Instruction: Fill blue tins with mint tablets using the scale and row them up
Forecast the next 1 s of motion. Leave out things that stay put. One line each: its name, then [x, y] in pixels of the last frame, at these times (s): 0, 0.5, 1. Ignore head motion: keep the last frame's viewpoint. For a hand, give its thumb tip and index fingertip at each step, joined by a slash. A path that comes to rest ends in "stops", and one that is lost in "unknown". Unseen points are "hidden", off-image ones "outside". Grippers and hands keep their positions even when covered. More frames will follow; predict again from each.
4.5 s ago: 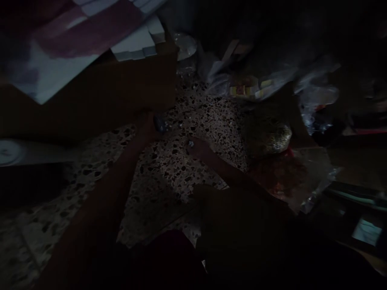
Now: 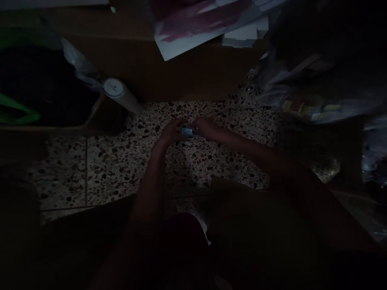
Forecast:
left hand: [190, 138]/[187, 122] [188, 132]/[187, 128] [181, 124]/[182, 122]

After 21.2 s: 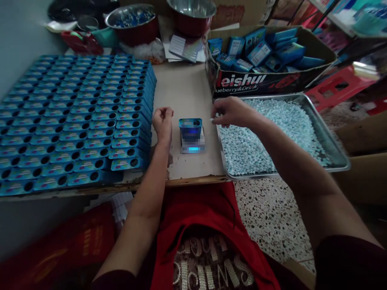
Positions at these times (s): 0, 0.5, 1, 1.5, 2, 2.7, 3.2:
left hand: [169, 107]/[168, 111] [174, 116]/[173, 116] stops
right hand: [211, 124]/[213, 121] [200, 125]/[193, 121] [229, 110]/[231, 105] [201, 121]/[206, 118] [198, 122]/[194, 120] [196, 122]/[193, 118] [189, 121]/[192, 117]

